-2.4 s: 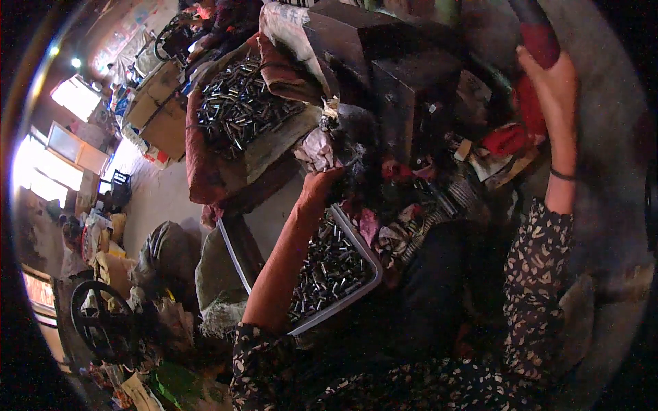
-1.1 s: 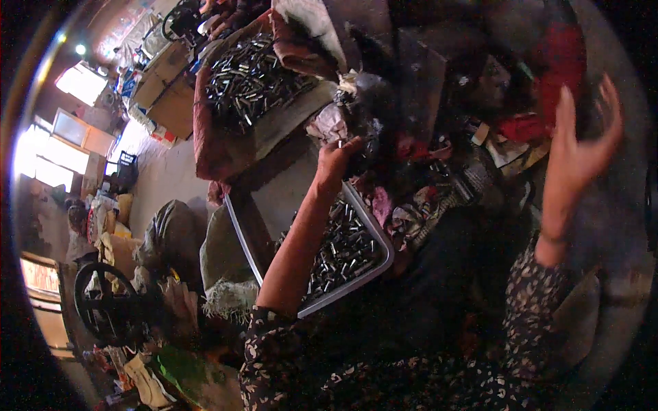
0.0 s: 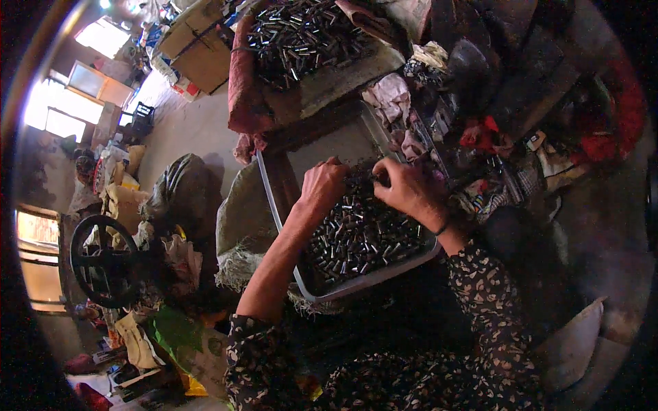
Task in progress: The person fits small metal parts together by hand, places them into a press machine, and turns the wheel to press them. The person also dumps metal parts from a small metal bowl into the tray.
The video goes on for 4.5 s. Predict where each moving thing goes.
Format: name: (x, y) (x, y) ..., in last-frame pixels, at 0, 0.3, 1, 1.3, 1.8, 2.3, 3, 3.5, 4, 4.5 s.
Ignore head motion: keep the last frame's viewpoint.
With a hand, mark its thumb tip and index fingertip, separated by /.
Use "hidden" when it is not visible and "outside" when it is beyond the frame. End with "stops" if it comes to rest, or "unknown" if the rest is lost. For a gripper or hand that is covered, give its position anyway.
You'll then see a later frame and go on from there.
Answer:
handful of small metal tubes: (334, 173) (343, 178) (333, 182) (338, 184) (347, 187) (341, 188) (343, 190) (353, 187) (385, 189) (401, 188)
small metal sleeve: (378, 177) (374, 170) (386, 161) (381, 161) (371, 178) (367, 175) (368, 179) (376, 179) (411, 185) (425, 180)
left hand: (343, 177)/(341, 174) (348, 182)/(347, 179) (344, 172)/(350, 171) (351, 177)/(353, 173) (366, 189)/(366, 185) (355, 180)/(358, 175) (361, 185)/(360, 181) (372, 185)/(371, 182) (405, 188)/(405, 185) (420, 181)/(422, 181)
right hand: (377, 180)/(377, 167) (385, 165)/(374, 162) (385, 167)/(382, 156) (383, 167)/(379, 158) (374, 166)/(373, 164) (375, 165)/(374, 165) (376, 168)/(373, 168) (380, 168)/(379, 168) (421, 174)/(417, 176) (441, 166)/(439, 171)

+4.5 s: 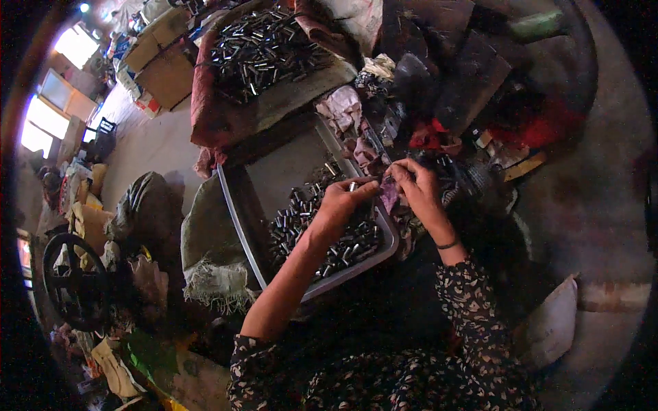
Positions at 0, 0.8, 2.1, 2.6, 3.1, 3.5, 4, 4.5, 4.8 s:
press handwheel with red cloth wrap: (568, 77) (568, 77) (573, 76) (569, 81) (568, 82) (539, 71) stops
handful of small metal tubes: (356, 191) (234, 239) (370, 144) (372, 134) (366, 137) (280, 193) (287, 195) (283, 207) (267, 204)
small metal sleeve: (378, 182) (222, 214) hidden hidden hidden hidden hidden hidden hidden
left hand: (373, 184)/(376, 183) (223, 222)/(230, 221) (374, 134)/(376, 142) (393, 122)/(389, 127) (370, 125)/(374, 127) (276, 177)/(283, 174) (287, 182)/(293, 186) (271, 193)/(284, 190) (255, 188)/(267, 185)
right hand: (393, 168)/(391, 173) (354, 210)/(348, 210) (566, 77)/(579, 80) (564, 51)/(580, 50) (539, 115)/(551, 99) (339, 210)/(336, 208) (336, 207)/(330, 202) (339, 185)/(336, 180) (335, 196)/(332, 188)

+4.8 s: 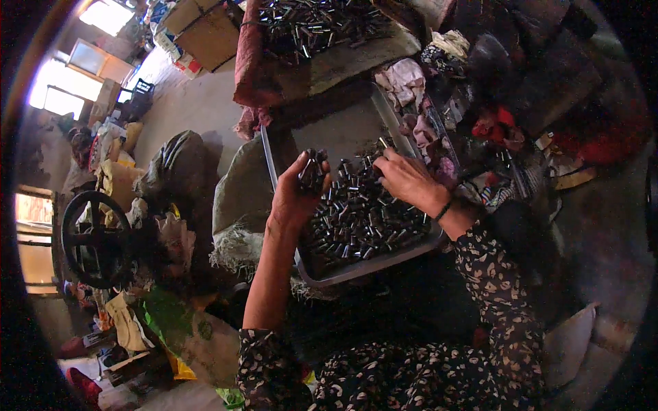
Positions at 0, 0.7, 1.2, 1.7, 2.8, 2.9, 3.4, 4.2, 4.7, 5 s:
handful of small metal tubes: (313, 173) (329, 176) (321, 161) (337, 163) (343, 176) (343, 175) (346, 181) (347, 178) (370, 172) (426, 153)
small metal sleeve: hidden hidden (381, 150) (378, 154) (368, 156) (368, 156) (368, 159) (365, 163) (394, 169) hidden
left hand: (302, 155)/(315, 153) (320, 157)/(335, 154) (327, 149)/(330, 148) (340, 162)/(337, 162) (354, 162)/(359, 158) (356, 163)/(361, 160) (357, 163)/(363, 167) (363, 166)/(367, 172) (390, 168)/(390, 172) (442, 151)/(436, 156)
right hand: (386, 173)/(383, 165) (389, 143)/(389, 140) (381, 153)/(379, 141) (386, 155)/(380, 148) (382, 152)/(380, 151) (382, 153)/(378, 153) (379, 150)/(377, 153) (374, 155)/(373, 152) (510, 151)/(528, 131) unknown

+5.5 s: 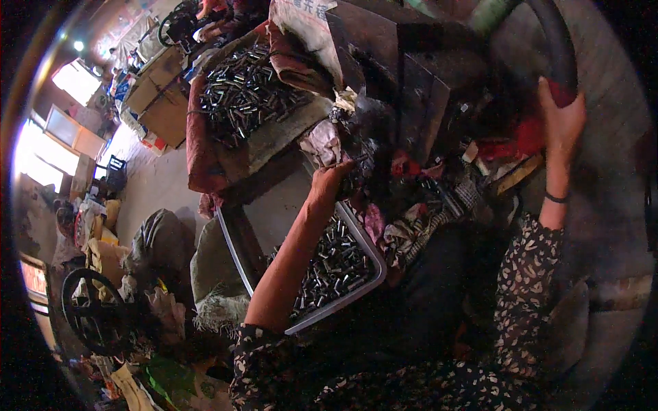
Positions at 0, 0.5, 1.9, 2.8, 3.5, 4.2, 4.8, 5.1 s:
press handwheel with red cloth wrap: (547, 67) (546, 73) (503, 84) stops
handful of small metal tubes: (344, 175) (351, 171) (287, 220) (286, 233) (291, 234) (299, 234) (334, 240) (342, 228)
small metal sleeve: hidden hidden (323, 217) (312, 220) (314, 224) (318, 225) (347, 219) (362, 217)
left hand: (348, 162)/(353, 172) (364, 156)/(362, 161) (296, 219)/(292, 216) (303, 228)/(305, 225) (309, 232)/(307, 226) (314, 233)/(312, 227) (339, 220)/(350, 217) (357, 220)/(360, 219)
right hand: (542, 74)/(564, 77) (541, 28)/(560, 23) (323, 220)/(318, 212) (323, 217)/(320, 213) (319, 214)/(320, 215) (323, 215)/(322, 218) (382, 189)/(383, 186) (365, 205)/(363, 207)

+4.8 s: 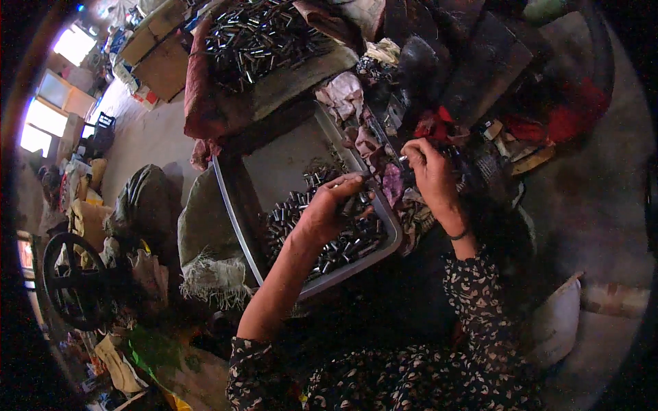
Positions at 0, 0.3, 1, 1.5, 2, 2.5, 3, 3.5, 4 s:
handful of small metal tubes: (350, 199) (358, 187) (366, 153) (364, 139) (371, 126) (369, 126) (282, 169) (278, 172) (309, 172)
small metal sleeve: (366, 177) (384, 177) hidden hidden hidden hidden hidden hidden hidden
left hand: (359, 177)/(369, 175) (378, 180)/(378, 180) (377, 142)/(381, 148) (374, 125)/(378, 132) (388, 113)/(383, 117) (377, 115)/(374, 115) (267, 147)/(280, 147) (264, 154)/(276, 151) (312, 173)/(318, 167)
right hand: (407, 150)/(408, 147) (391, 163)/(387, 166) (582, 104)/(605, 112) (578, 79)/(586, 79) (591, 54)/(612, 59) (575, 95)/(591, 89) (339, 172)/(336, 167) (328, 152)/(324, 150) (340, 154)/(337, 152)

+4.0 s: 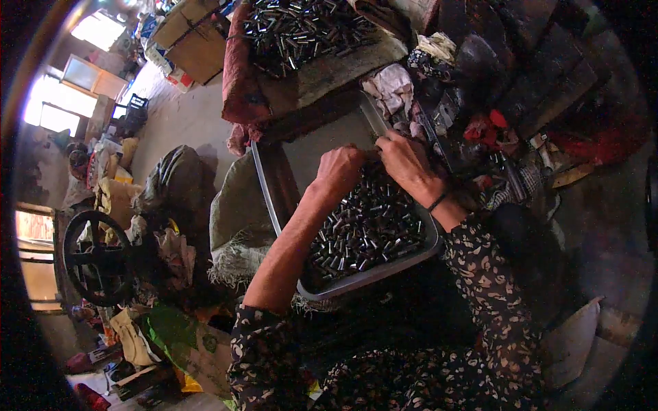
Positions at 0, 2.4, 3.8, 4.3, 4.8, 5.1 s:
handful of small metal tubes: (353, 164) (314, 173) (333, 165) (335, 175) stops
small metal sleeve: hidden hidden (372, 158) (360, 153) (356, 161) (357, 164)
left hand: (356, 166)/(362, 159) (320, 171)/(324, 164) (334, 172)/(336, 162) (345, 164)/(348, 160) (344, 166)/(349, 160) (346, 171)/(348, 165)
right hand: (387, 149)/(383, 146) (302, 68)/(300, 64) (375, 160)/(371, 151) (369, 154)/(369, 151) (367, 150)/(366, 153) (366, 152)/(363, 156)

